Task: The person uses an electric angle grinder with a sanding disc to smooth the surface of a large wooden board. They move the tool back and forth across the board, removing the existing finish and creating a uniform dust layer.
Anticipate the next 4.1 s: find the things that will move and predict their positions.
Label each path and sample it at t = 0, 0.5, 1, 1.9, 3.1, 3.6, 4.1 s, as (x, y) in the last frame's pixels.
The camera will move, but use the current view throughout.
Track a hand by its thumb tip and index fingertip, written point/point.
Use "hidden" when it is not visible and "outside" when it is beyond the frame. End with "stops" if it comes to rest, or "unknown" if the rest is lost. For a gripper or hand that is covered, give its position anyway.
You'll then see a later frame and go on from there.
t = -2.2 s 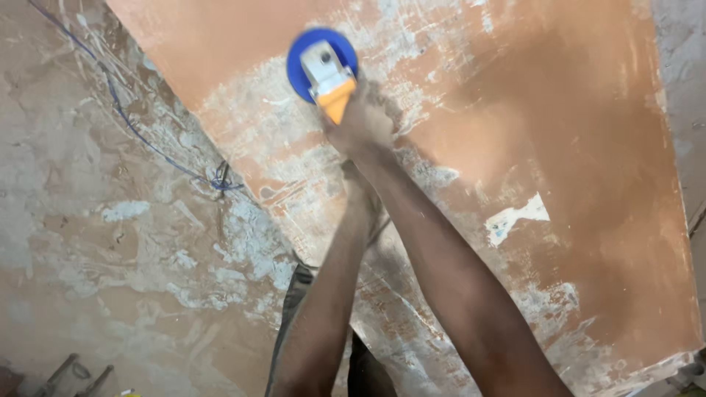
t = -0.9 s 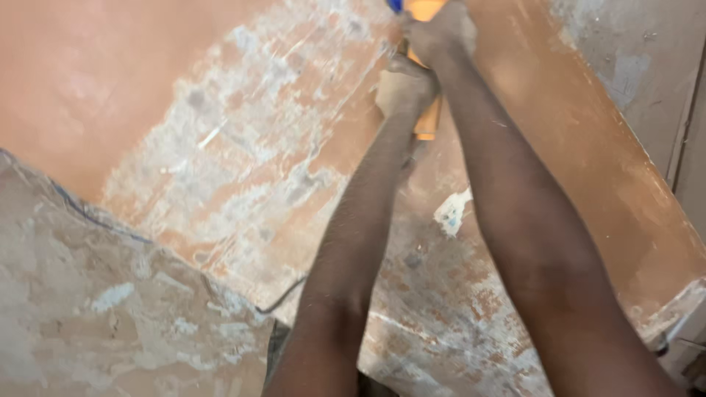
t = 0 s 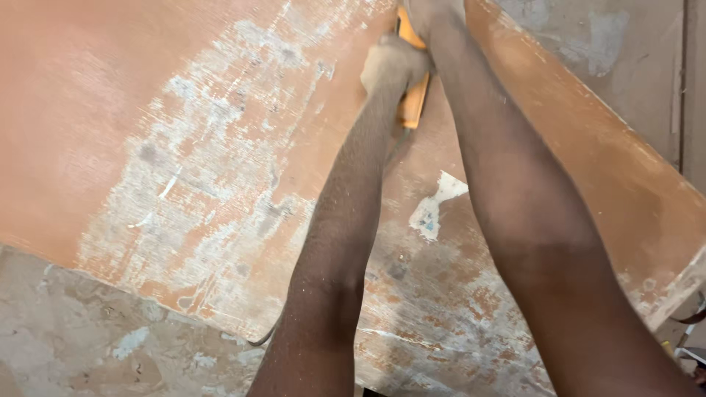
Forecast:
orange angle grinder with blue sanding disc: (411, 35) (458, 38) (391, 40) (358, 51) (312, 112) (371, 111) (349, 136)
left hand: (430, 52)/(393, 47) (476, 76)/(439, 62) (417, 45)/(380, 50) (367, 103)/(350, 107) (344, 165)/(331, 164) (370, 166)/(355, 164) (361, 180)/(338, 173)
right hand: outside (458, 15)/(468, 5) unknown

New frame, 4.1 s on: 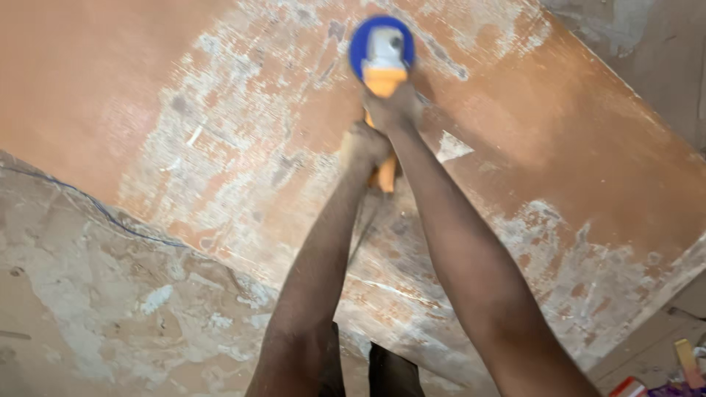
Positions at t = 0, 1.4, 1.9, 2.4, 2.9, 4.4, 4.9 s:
orange angle grinder with blue sanding disc: (384, 88) (275, 153) (378, 173) (318, 178) (399, 153) (465, 159) (418, 195)
left hand: (393, 131)/(370, 125) (308, 181)/(299, 178) (384, 211)/(364, 200) (353, 209)/(334, 206) (414, 198)/(392, 186) (480, 201)/(456, 193) (448, 225)/(427, 216)
right hand: (363, 91)/(392, 85) (262, 170)/(284, 151) (358, 184)/(377, 170) (304, 196)/(328, 177) (379, 162)/(397, 145) (441, 167)/(455, 148) (407, 207)/(425, 192)

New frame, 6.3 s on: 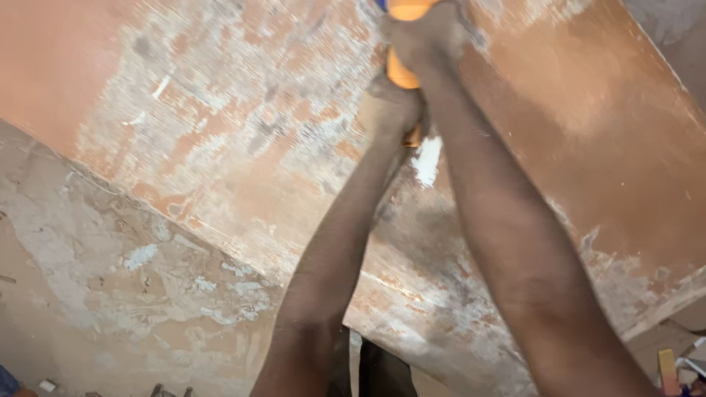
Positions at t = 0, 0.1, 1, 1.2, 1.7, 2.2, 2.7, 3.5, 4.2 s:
orange angle grinder with blue sanding disc: (407, 33) (405, 29) (444, 18) outside (335, 27) (287, 24) outside outside (618, 73)
left hand: (421, 74)/(398, 80) (426, 69)/(400, 71) outside outside (364, 83)/(356, 102) (343, 73)/(324, 87) outside outside (606, 133)/(572, 99)
right hand: (381, 27)/(417, 14) (377, 21)/(416, 7) (357, 2)/outside (330, 17)/outside (313, 46)/(353, 13) (282, 43)/outside outside outside (587, 66)/(611, 76)

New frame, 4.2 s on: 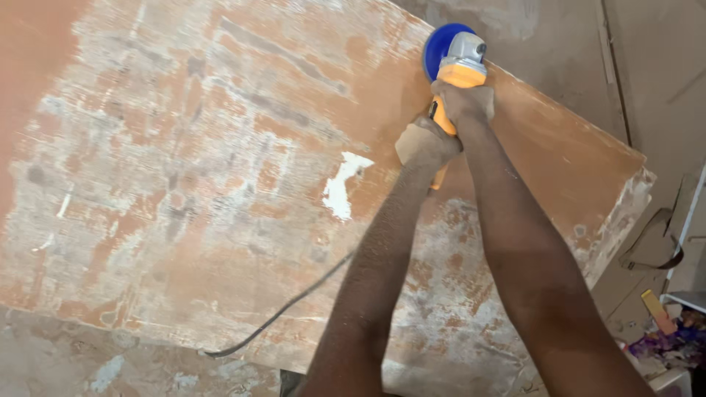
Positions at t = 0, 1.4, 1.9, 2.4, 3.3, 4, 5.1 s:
orange angle grinder with blue sanding disc: (458, 86) (486, 115) (524, 119) (581, 164) (579, 153) (561, 138) (558, 193)
left hand: (467, 139)/(433, 118) (482, 161)/(458, 159) (514, 167)/(485, 164) (574, 211)/(539, 190) (567, 189)/(541, 185) (541, 174)/(519, 170) (548, 236)/(523, 226)
right hand: (433, 88)/(461, 87) (470, 118)/(494, 122) (506, 121)/(530, 128) (562, 152)/(574, 159) (564, 142)/(595, 144) (549, 134)/(575, 136) (540, 185)/(557, 186)

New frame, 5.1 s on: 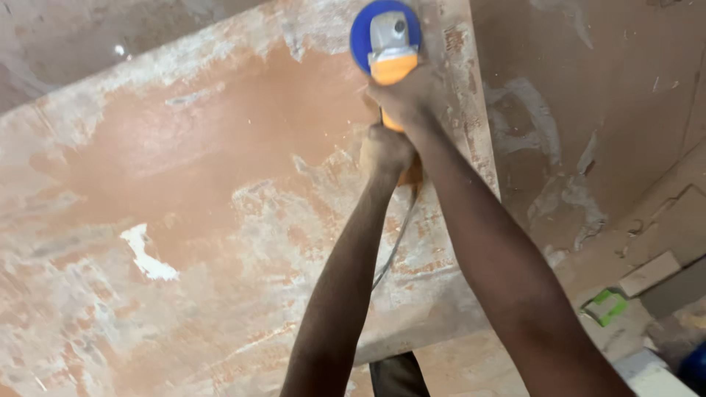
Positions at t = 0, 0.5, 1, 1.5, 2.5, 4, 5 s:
orange angle grinder with blue sanding disc: (394, 75) (412, 97) (420, 107) (454, 189) (288, 138) (209, 155) (289, 148)
left hand: (409, 130)/(390, 132) (422, 152)/(394, 146) (431, 159)/(399, 157) (468, 234)/(430, 200) (315, 175)/(313, 184) (231, 166)/(217, 172) (312, 191)/(277, 167)
right hand: (367, 84)/(395, 63) (383, 114)/(407, 99) (394, 120)/(418, 110) (431, 190)/(453, 179) (269, 160)/(297, 127) (182, 146)/(206, 121) (267, 158)/(294, 134)

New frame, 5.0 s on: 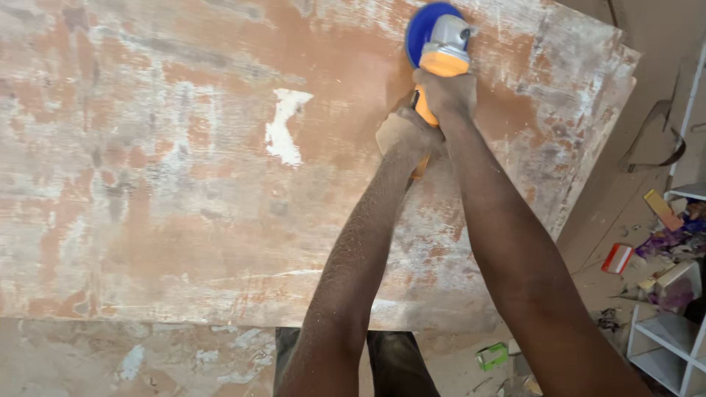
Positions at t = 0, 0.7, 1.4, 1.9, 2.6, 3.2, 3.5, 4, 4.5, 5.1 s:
orange angle grinder with blue sanding disc: (439, 75) (444, 78) (430, 67) (404, 69) (414, 91) (448, 100) (401, 75) (472, 116) (440, 104) (459, 162)
left hand: (447, 124)/(411, 89) (460, 128)/(428, 113) (444, 115)/(419, 122) (423, 121)/(406, 129) (432, 139)/(410, 140) (448, 151)/(427, 145) (408, 125)/(394, 130) (473, 167)/(445, 157) (447, 124)/(425, 124) (459, 203)/(441, 194)
right hand: (411, 74)/(437, 68) (420, 79)/(464, 75) (404, 65)/(442, 50) (380, 70)/(427, 39) (393, 98)/(426, 88) (426, 103)/(450, 98) (391, 84)/(427, 73) (448, 114)/(465, 113) (430, 72)/(464, 71) (438, 163)/(453, 157)

